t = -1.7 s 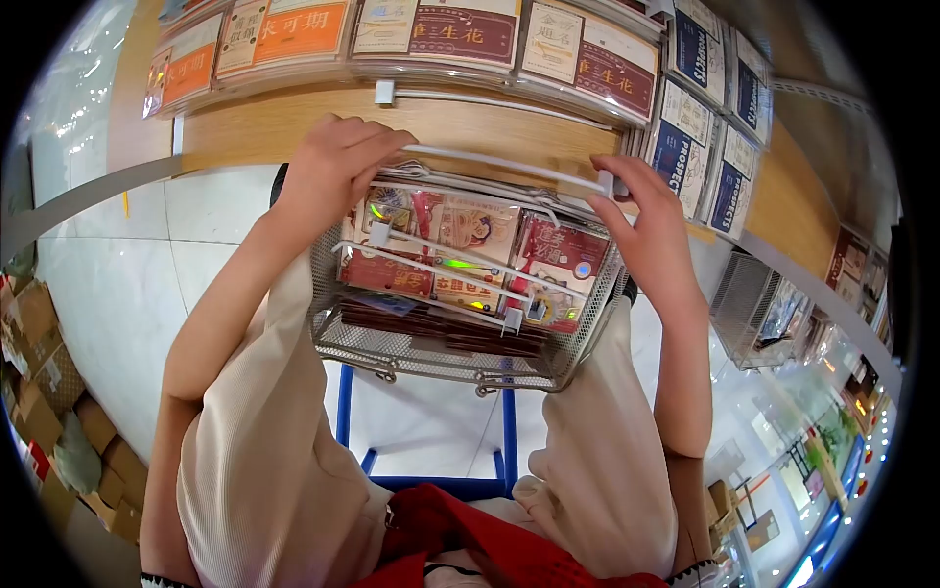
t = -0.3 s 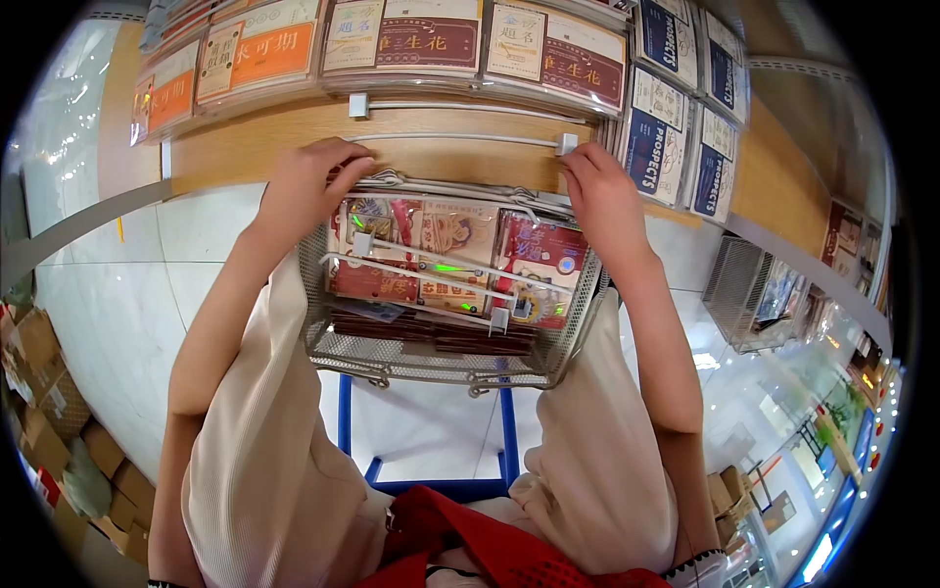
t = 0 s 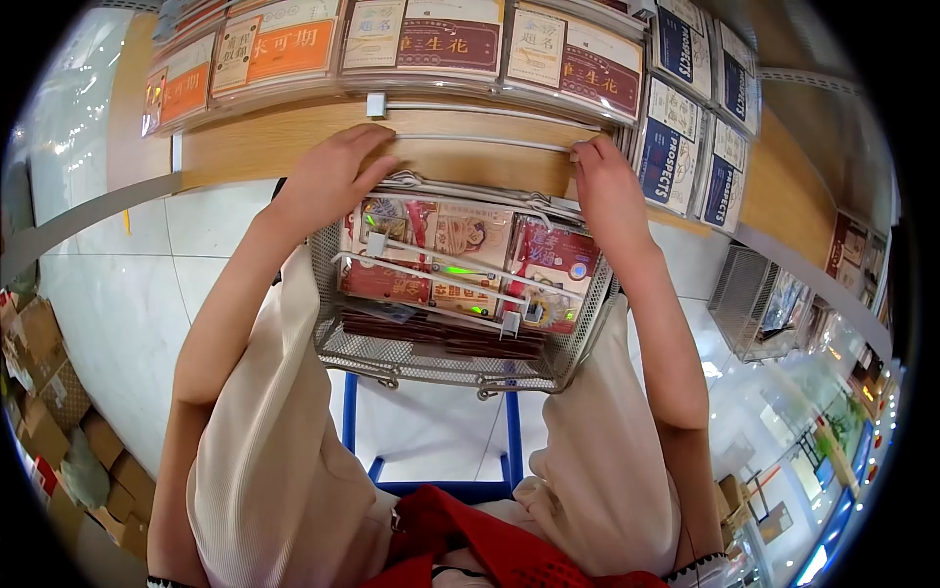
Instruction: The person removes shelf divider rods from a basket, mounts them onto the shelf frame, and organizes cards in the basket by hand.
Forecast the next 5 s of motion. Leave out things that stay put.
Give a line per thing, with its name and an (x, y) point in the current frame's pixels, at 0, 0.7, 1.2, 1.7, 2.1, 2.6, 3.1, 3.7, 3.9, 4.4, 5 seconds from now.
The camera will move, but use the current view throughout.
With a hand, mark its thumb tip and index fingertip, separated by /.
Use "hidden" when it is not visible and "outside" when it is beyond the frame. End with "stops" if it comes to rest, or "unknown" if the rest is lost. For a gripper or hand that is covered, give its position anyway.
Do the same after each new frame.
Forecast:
white divider rod with square clip: (474, 265) (474, 265) (474, 265) (467, 257) (497, 185) (465, 144) (460, 143) (463, 137) (466, 137) (474, 137) (474, 137)
white divider rod with square clip: (432, 276) (432, 276) (432, 276) (432, 276) (432, 276) (432, 276) (432, 276) (432, 276) (432, 276) (437, 274) (498, 196)
left hand: (386, 161)/(388, 138) (395, 153)/(401, 131) (404, 255)/(407, 230) (421, 270)/(434, 253) (391, 208)/(412, 161) (355, 149)/(359, 118) (381, 146)/(360, 146) (384, 142)/(362, 158) (384, 141)/(360, 158) (412, 262)/(406, 240) (391, 189)/(404, 178)
right hand: (588, 175)/(580, 158) (591, 162)/(588, 149) (533, 275)/(533, 260) (515, 277)/(517, 269) (631, 211)/(633, 207) (576, 171)/(579, 170) (550, 157)/(552, 152) (556, 152)/(558, 144) (567, 153)/(575, 151) (487, 277)/(496, 260) (579, 240)/(575, 210)

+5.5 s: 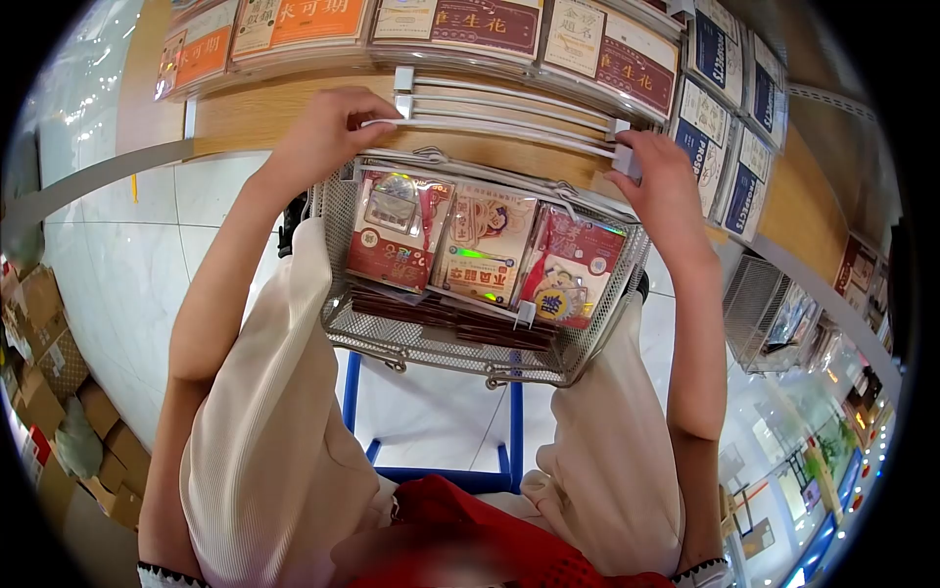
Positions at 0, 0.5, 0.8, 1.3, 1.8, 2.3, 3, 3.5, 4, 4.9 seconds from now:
white divider rod with square clip: (452, 295) (452, 295) (452, 295) (452, 295) (452, 295) (452, 295) (452, 295) (452, 295) (453, 297) (517, 320)
left hand: (386, 129)/(391, 118) (389, 136)/(379, 133) (384, 132)/(374, 133) (390, 130)/(389, 133) (397, 127)/(397, 124) (389, 125)/(391, 123) (405, 118)/(398, 93) (404, 118)/(392, 93) (443, 255)/(469, 240) (420, 188)/(435, 154)
right hand: (617, 168)/(624, 139) (615, 169)/(609, 161) (629, 173)/(625, 163) (632, 174)/(627, 166) (638, 167)/(633, 162) (635, 166)/(631, 153) (619, 172)/(623, 154) (618, 167)/(624, 151) (509, 318)/(514, 308) (556, 346)/(561, 330)

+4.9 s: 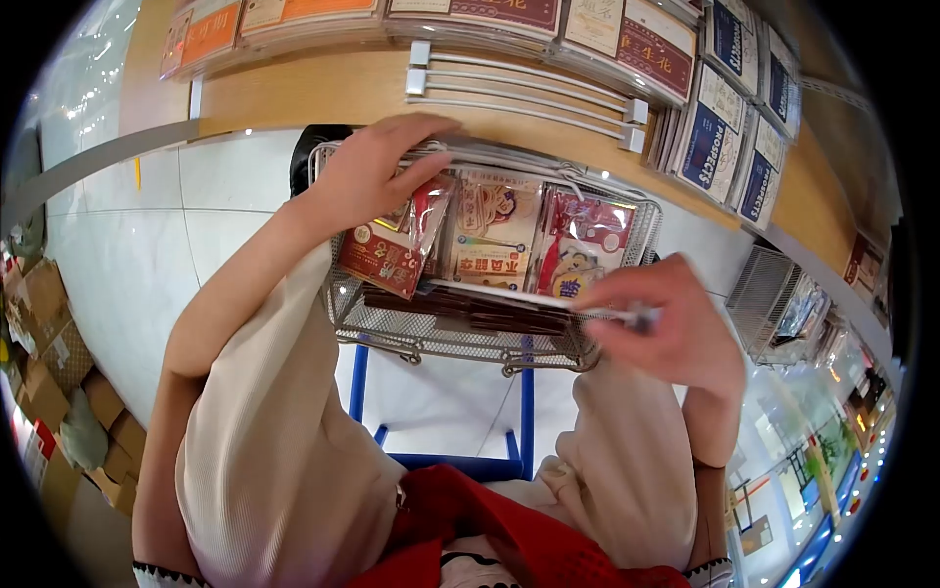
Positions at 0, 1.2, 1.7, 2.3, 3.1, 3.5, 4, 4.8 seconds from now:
white divider rod with square clip: (540, 300) (491, 109) (499, 134) (496, 126) (518, 128) (518, 123) (514, 120) (509, 119)
left hand: (439, 163)/(455, 129) (433, 118)/(449, 74) (397, 134)/(395, 115) (413, 132)/(391, 122) (410, 126)/(389, 128) (416, 127)/(395, 125) (413, 125)/(393, 125) (408, 116)/(391, 120)
right hand: (586, 326)/(589, 310) (545, 141)/(543, 135) (595, 158)/(594, 155) (583, 146)/(582, 145) (642, 160)/(641, 151) (646, 149)/(644, 142) (573, 135)/(567, 96) (563, 132)/(566, 91)

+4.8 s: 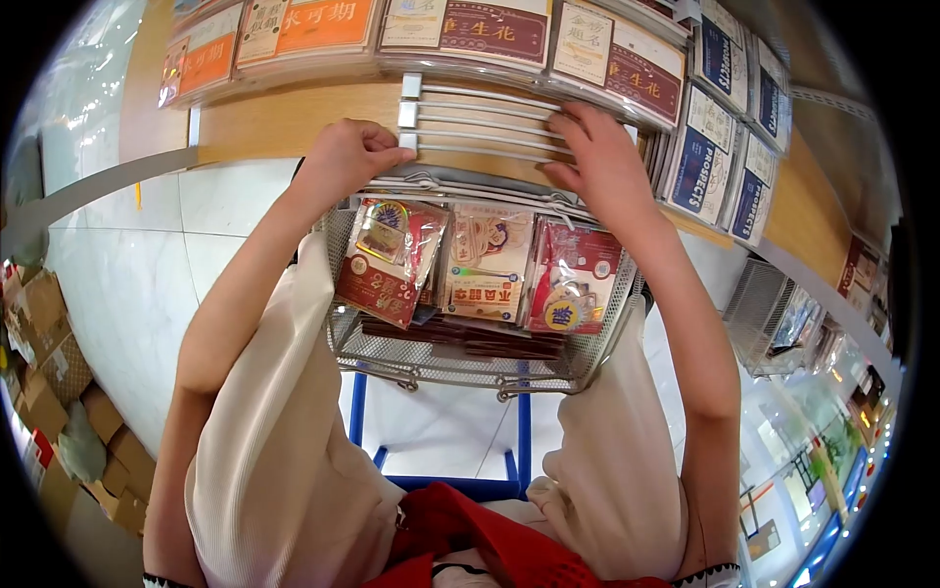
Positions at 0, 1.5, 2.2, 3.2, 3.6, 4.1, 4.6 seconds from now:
white divider rod with square clip: (485, 197) (455, 122) (497, 129) (274, 96) (283, 98) (287, 101) (295, 90)
left hand: (402, 151)/(386, 154) (363, 120)/(404, 150) (362, 163)/(413, 134) (244, 134)/(233, 109) (250, 128)/(241, 99) (254, 132)/(240, 103) (265, 127)/(251, 98)
right hand: (555, 163)/(557, 123) (492, 257)/(497, 237) (578, 153)/(595, 88) (351, 112)/(353, 91) (368, 104)/(358, 94) (353, 115)/(346, 108) (363, 105)/(360, 104)

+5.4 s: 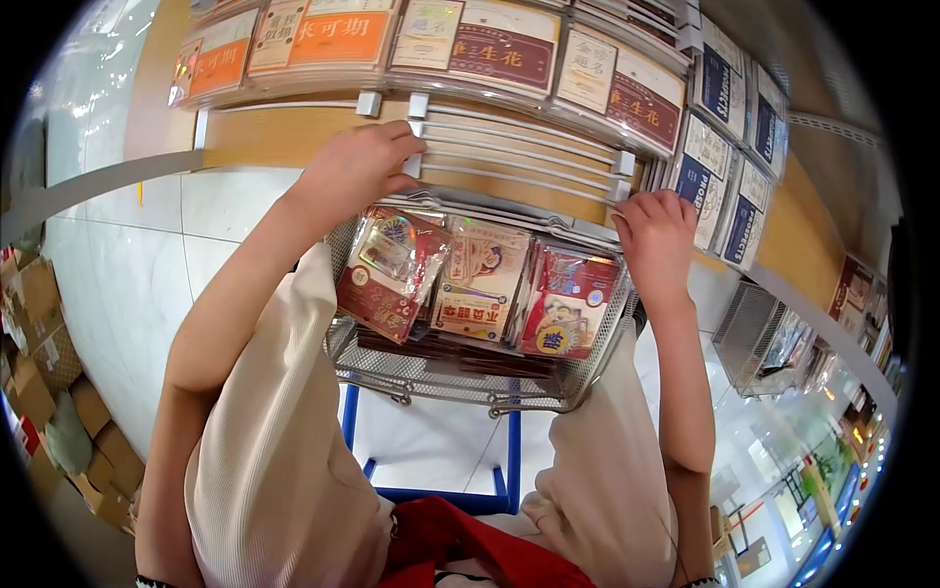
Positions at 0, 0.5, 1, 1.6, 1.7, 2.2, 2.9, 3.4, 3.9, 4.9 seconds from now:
white divider rod with square clip: (510, 176) (504, 176) (488, 174) (270, 134) (268, 129) (285, 127) (293, 118) stops
left hand: (407, 181)/(416, 152) (400, 182)/(410, 157) (377, 172)/(394, 143) (211, 143)/(205, 126) (211, 139)/(202, 126) (280, 142)/(276, 126) (308, 121)/(304, 113) stops
right hand: (622, 219)/(623, 209) (597, 203)/(600, 200) (591, 206)/(593, 205) (331, 143)/(332, 143) (335, 135)/(337, 133) (470, 180)/(456, 150) (607, 292)/(615, 258) (589, 289)/(594, 254) (592, 284)/(597, 253) (585, 282)/(589, 251)

